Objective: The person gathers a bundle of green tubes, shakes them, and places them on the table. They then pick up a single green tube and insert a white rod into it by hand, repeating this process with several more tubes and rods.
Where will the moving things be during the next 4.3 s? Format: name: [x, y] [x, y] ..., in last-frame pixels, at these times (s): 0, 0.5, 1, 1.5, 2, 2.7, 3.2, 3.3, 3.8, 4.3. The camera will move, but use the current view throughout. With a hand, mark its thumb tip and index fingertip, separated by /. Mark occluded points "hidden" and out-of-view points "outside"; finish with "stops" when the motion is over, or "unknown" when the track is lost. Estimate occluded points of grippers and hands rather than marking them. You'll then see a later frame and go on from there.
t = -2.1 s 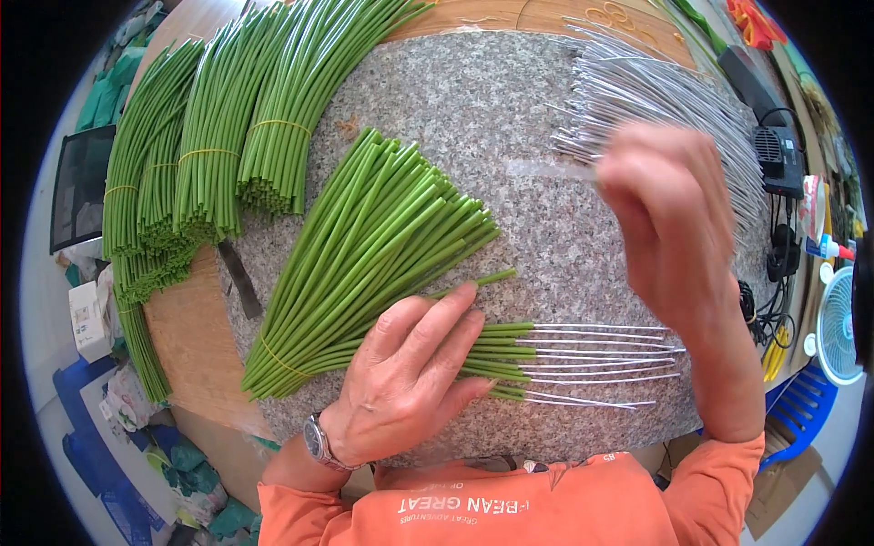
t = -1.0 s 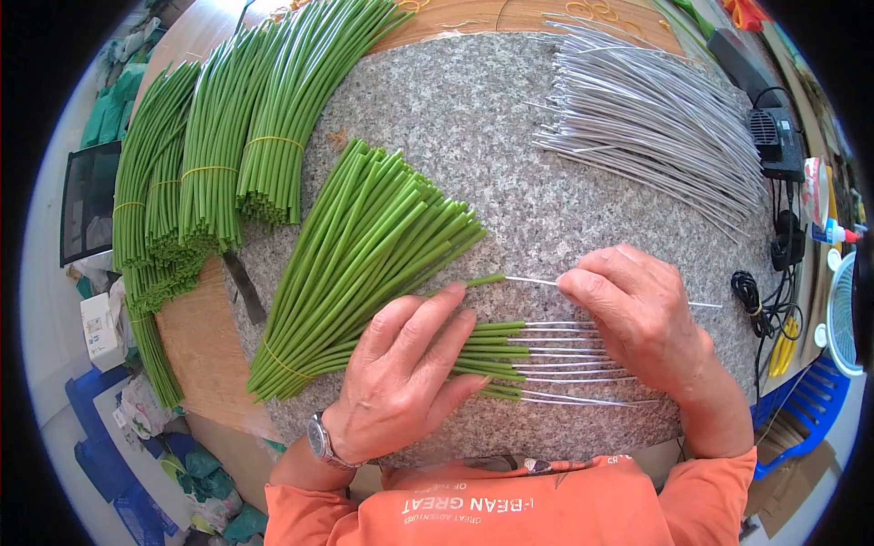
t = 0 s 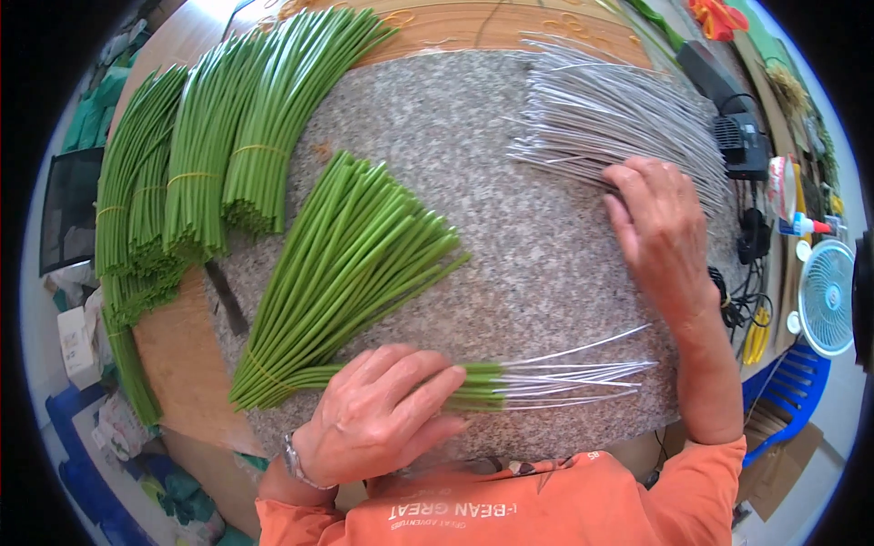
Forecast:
thin white rod: hidden [600, 204] [581, 255] [588, 264] [591, 270] [582, 294] [555, 330] stops
thin white rod: hidden [605, 205] [603, 253] [613, 265] [614, 271] [568, 302] [577, 328] [586, 293] [571, 283] [569, 285]
left hand: [448, 424]/[456, 374] [447, 388]/[427, 323] [450, 386]/[430, 323] [449, 386]/[429, 322] [449, 388]/[430, 322] [446, 391]/[437, 329] [447, 413]/[430, 355] [431, 387]/[412, 331] [434, 383]/[404, 312] [435, 384]/[405, 313]
right hand: [614, 202]/[612, 173] [624, 219]/[613, 203] [596, 273]/[587, 252] [602, 285]/[589, 261] [602, 288]/[587, 269] [557, 321]/[541, 305] [581, 347]/[562, 325] [583, 312]/[562, 285] [557, 293]/[535, 273] [549, 298]/[529, 282]

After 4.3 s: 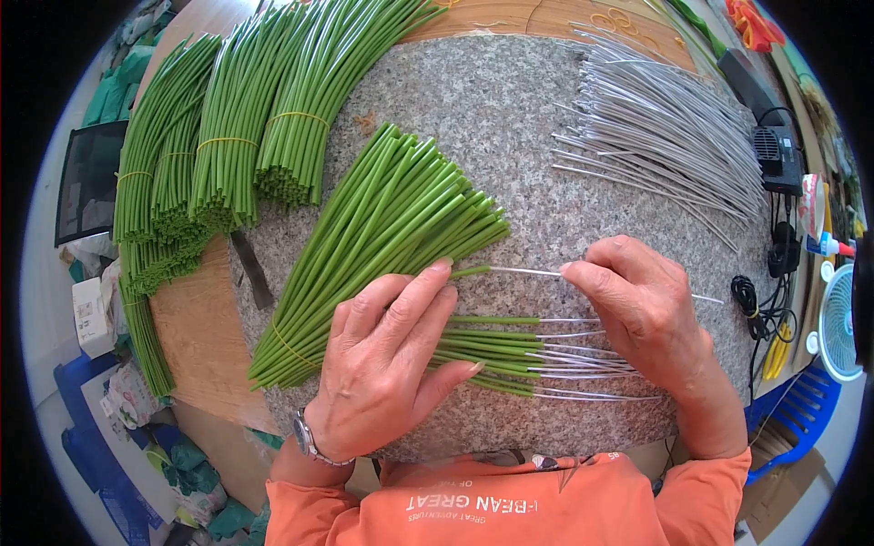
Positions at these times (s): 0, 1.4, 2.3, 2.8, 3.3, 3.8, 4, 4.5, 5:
thin white rod: [609, 280] [607, 320] [607, 320] [607, 320] hidden hidden hidden hidden hidden
thin white rod: hidden [642, 235] [632, 256] [626, 267] [620, 294] [607, 324] [607, 324] hidden hidden
thin white rod: hidden [642, 210] [642, 210] [642, 210] [642, 210] [642, 210] [646, 217] [620, 250] [617, 255]
left hand: [467, 371]/[443, 295] [474, 372]/[465, 302] unknown
right hand: [589, 291]/[572, 273] [640, 238]/[640, 235] unknown

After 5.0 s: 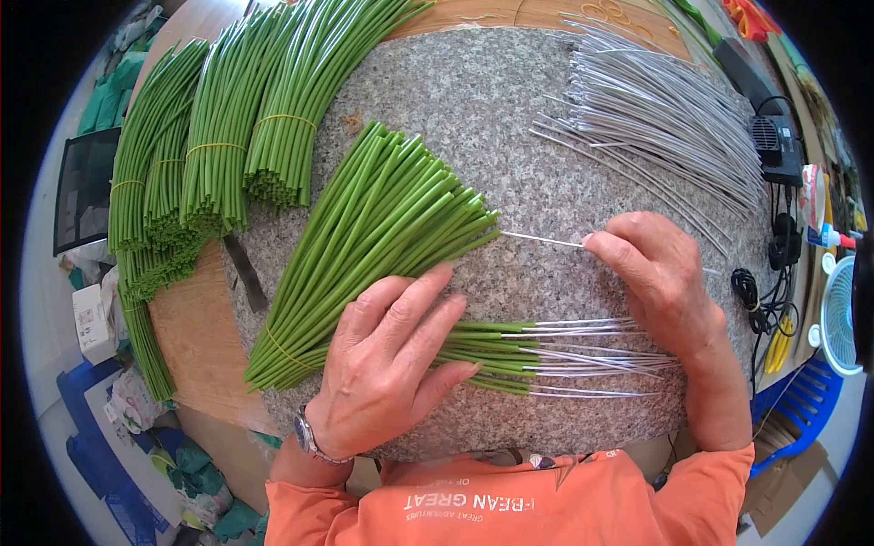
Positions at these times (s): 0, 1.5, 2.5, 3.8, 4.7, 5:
thin white rod: [612, 250] [596, 280] [591, 308] stops
thin white rod: hidden hidden [636, 186] [627, 226] [635, 281] [633, 288]
left hand: [465, 370]/[453, 303] [465, 370]/[458, 300] [469, 387]/[476, 322] [464, 365]/[454, 294] [460, 368]/[467, 310] [465, 374]/[464, 310]
right hand: [607, 263]/[594, 244] [547, 287]/[525, 264] [634, 197]/[632, 179] [632, 242]/[622, 227] [635, 291]/[607, 267] [634, 302]/[605, 279]

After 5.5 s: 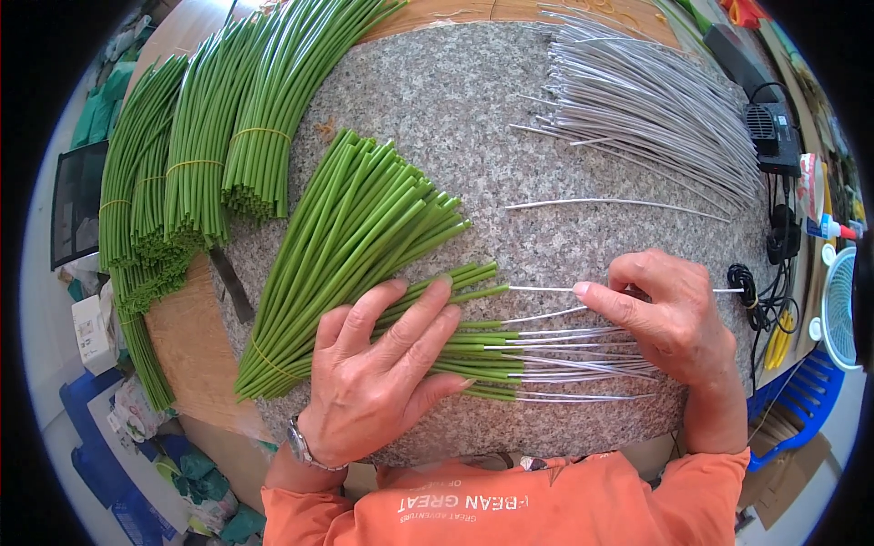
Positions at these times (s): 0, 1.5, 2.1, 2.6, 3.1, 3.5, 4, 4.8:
thin white rod: [625, 291] [577, 309] stops
thin white rod: [620, 202] [625, 271] [619, 275] [599, 284] [577, 258] stops
thin white rod: hidden hidden hidden hidden hidden [626, 184] [621, 210] [621, 270]
thin white rod: hidden hidden hidden hidden hidden [636, 185] [645, 216] [646, 272]
right hand: [614, 311]/[587, 290] [605, 283]/[598, 267] [593, 286]/[586, 272] [523, 312]/[525, 302] [623, 176]/[635, 162] [625, 190]/[637, 183] [631, 217]/[641, 216] [622, 283]/[624, 272]

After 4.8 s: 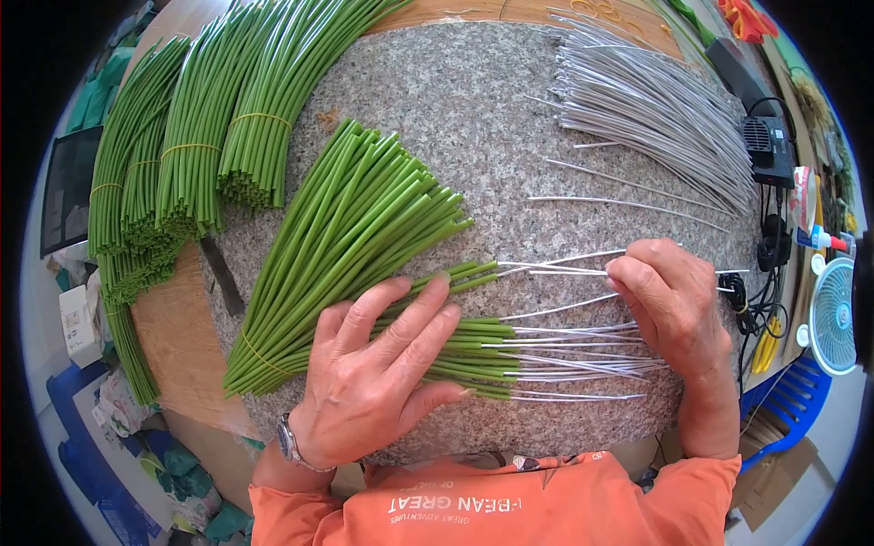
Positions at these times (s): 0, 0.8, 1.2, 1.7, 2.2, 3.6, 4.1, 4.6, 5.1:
thin white rod: [615, 270] [610, 262] [596, 273] hidden hidden hidden hidden hidden hidden
thin white rod: [639, 273] [591, 283] [572, 301] [607, 277] [603, 277] hidden hidden hidden hidden
thin white rod: [631, 205] [631, 205] [631, 205] [631, 205] [631, 205] [631, 229] [602, 254] stops
left hand: [452, 392]/[449, 313] [452, 395]/[450, 314] [450, 390]/[449, 312] [445, 389]/[447, 313] [445, 390]/[447, 313] [451, 376]/[433, 298] stops
right hand: [615, 284]/[617, 273] [579, 299]/[573, 286] [555, 314]/[554, 297] [583, 280]/[576, 274] [577, 287]/[572, 277] [603, 226]/[615, 223] [570, 272]/[558, 249] stops

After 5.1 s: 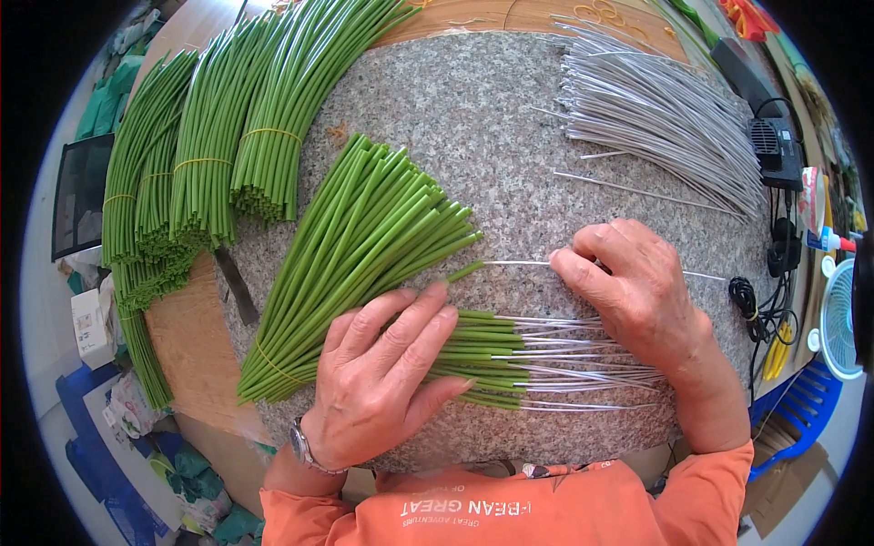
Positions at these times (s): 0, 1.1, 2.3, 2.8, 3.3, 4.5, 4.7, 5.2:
thin white rod: [650, 194] [660, 197] [624, 281] [625, 280] [606, 298] [569, 300] stops
thin white rod: hidden hidden hidden hidden hidden [630, 257] [621, 282] [616, 284]
left hand: [461, 385]/[445, 313] [461, 413]/[461, 341] [465, 391]/[438, 311] [463, 392]/[437, 311] [461, 391]/[437, 314] [459, 394]/[450, 316] stops
right hand: [577, 287]/[565, 264] [628, 207]/[638, 190] [601, 296]/[590, 279] [586, 308]/[578, 285] [533, 328]/[521, 305] [621, 270]/[605, 250] [607, 295]/[584, 274] [604, 299]/[583, 278]

